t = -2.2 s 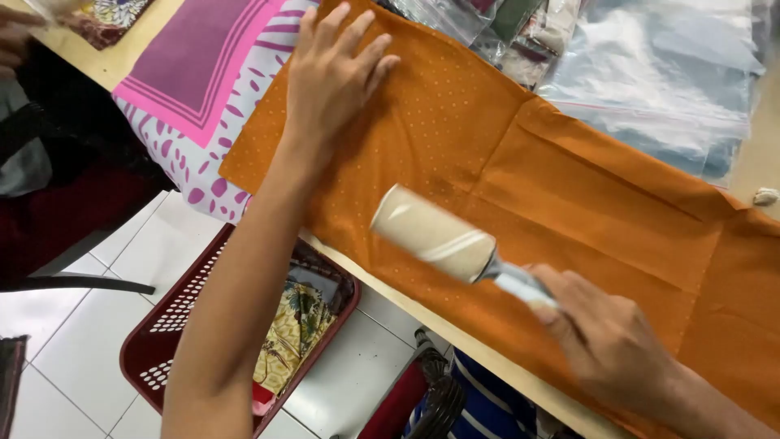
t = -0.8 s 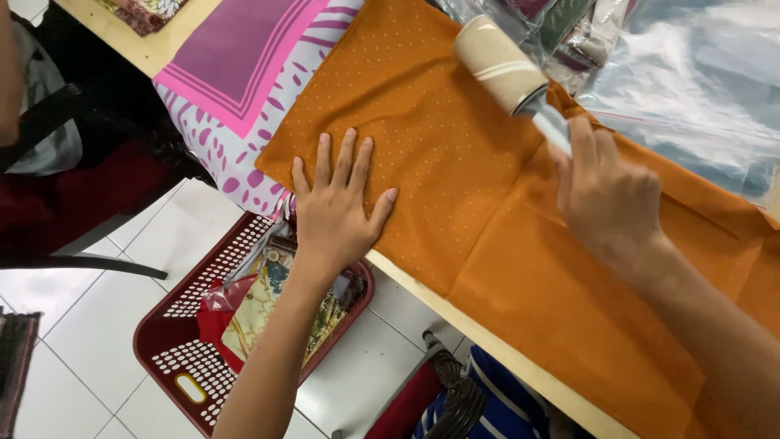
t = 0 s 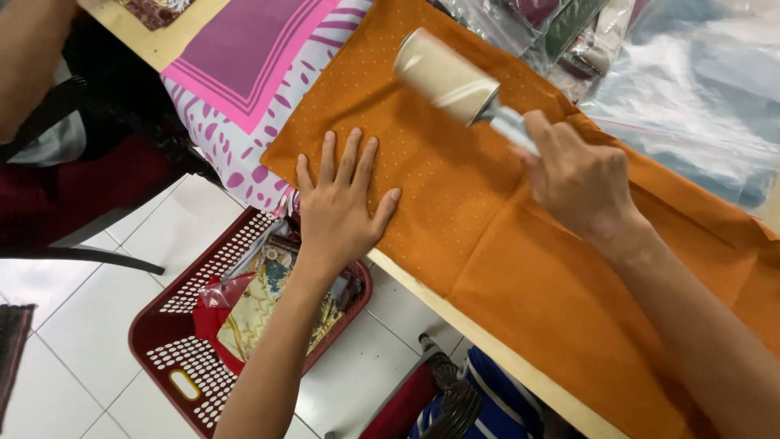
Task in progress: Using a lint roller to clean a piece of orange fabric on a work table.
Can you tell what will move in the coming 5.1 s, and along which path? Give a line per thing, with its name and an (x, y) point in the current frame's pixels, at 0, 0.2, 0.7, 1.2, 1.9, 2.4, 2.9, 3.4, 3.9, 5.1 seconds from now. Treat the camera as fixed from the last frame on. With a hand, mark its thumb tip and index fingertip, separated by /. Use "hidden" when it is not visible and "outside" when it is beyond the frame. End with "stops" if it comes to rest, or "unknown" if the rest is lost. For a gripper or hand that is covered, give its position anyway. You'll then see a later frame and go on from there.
lint roller with white handle: (473, 98) (460, 97) (432, 102) (425, 81) (407, 106) (448, 73) (444, 96) (344, 171) (366, 154) (406, 205)
left hand: (397, 190)/(374, 139) (396, 188)/(373, 136) (397, 189)/(373, 137) (397, 190)/(373, 138) (397, 189)/(374, 138) (398, 188)/(374, 138) (378, 200)/(376, 170) (431, 282)/(413, 259) (426, 285)/(412, 258) (289, 153)/(297, 126)
right hand: (519, 145)/(527, 120) (507, 138)/(511, 106) (481, 138)/(484, 105) (478, 129)/(476, 92) (463, 144)/(463, 112) (483, 134)/(490, 118) (479, 152)/(482, 134) (386, 216)/(386, 183) (404, 207)/(411, 176) (453, 261)/(457, 222)

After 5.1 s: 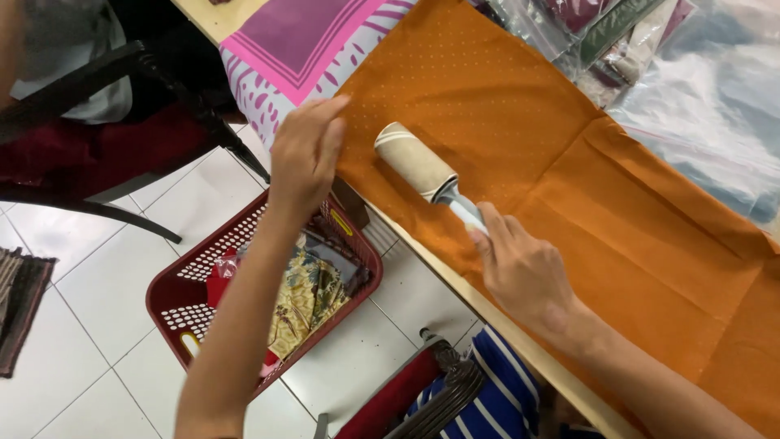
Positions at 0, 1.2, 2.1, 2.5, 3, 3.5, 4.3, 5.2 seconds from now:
lint roller with white handle: (436, 183) (465, 203) (546, 143) (554, 140) (614, 135) (634, 133) (621, 173) (683, 133)
left hand: (340, 120)/(348, 97) (364, 121)/(373, 89) (435, 139)/(440, 104) stops
right hand: (474, 237)/(481, 204) (519, 255)/(518, 226) (589, 183)/(585, 175) (604, 185)/(590, 186) (673, 173)/(674, 217) (686, 171)/(668, 196) (690, 198)/(667, 208) (744, 177)/(716, 166)

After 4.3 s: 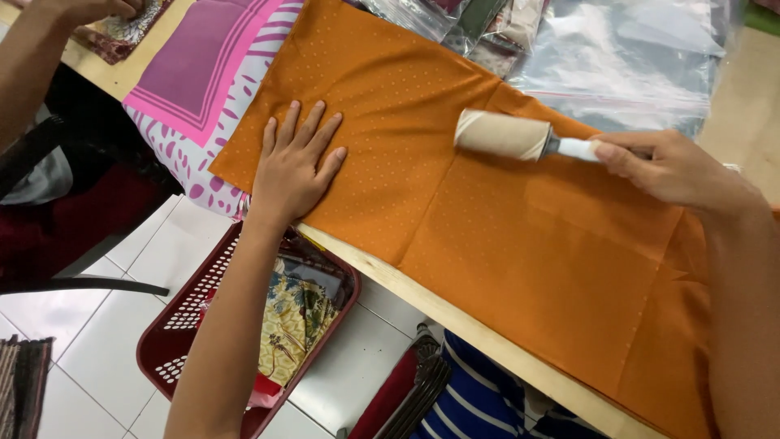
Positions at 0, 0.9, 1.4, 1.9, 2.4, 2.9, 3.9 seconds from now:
lint roller with white handle: (534, 140) (577, 89) (597, 82) (589, 90) (630, 238) (689, 273) (727, 355)
left hand: (342, 151)/(339, 113) (341, 151)/(339, 114) (342, 152)/(339, 116) (340, 152)/(339, 115) (348, 154)/(337, 129) (519, 267)/(518, 213) (620, 396)/(635, 383)
right hand: (600, 151)/(586, 164) (639, 121)/(617, 114) (647, 110)/(662, 145) (643, 118)/(641, 110) (705, 261)/(694, 254) (738, 306)/(767, 340) outside

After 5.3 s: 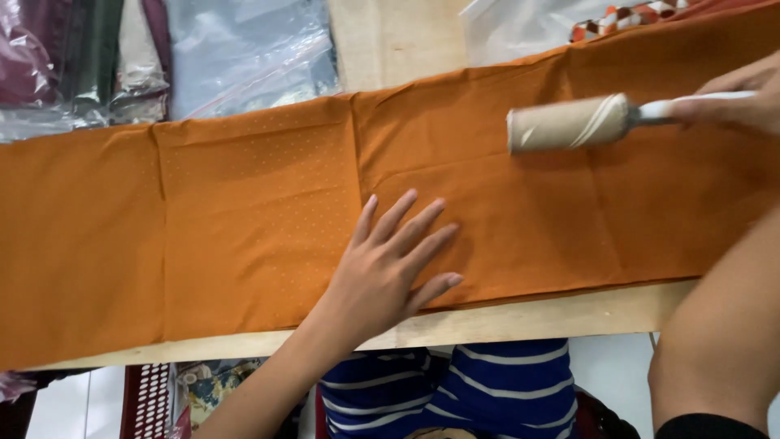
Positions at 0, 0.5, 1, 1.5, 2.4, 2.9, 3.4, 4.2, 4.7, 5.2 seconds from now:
lint roller with white handle: (615, 118) (655, 61) outside outside outside (391, 8) stops
orange dotted fabric: (366, 205) (366, 205) (366, 205) (366, 205) (366, 205) (366, 205) (369, 208) (369, 213) (369, 218) (404, 225)
left hand: (459, 276)/(453, 230) (475, 285)/(480, 226) (478, 288)/(483, 228) (479, 290)/(486, 230) (473, 290)/(480, 229) (468, 290)/(468, 231) (372, 204)/(376, 179) (385, 111)/(372, 109) (470, 101)/(462, 85) outside/(732, 87)
right hand: (671, 82)/(689, 109) (694, 61)/(721, 88) outside outside (761, 73)/(753, 105) (420, 38)/(439, 26) (565, 58)/(553, 48) outside outside outside

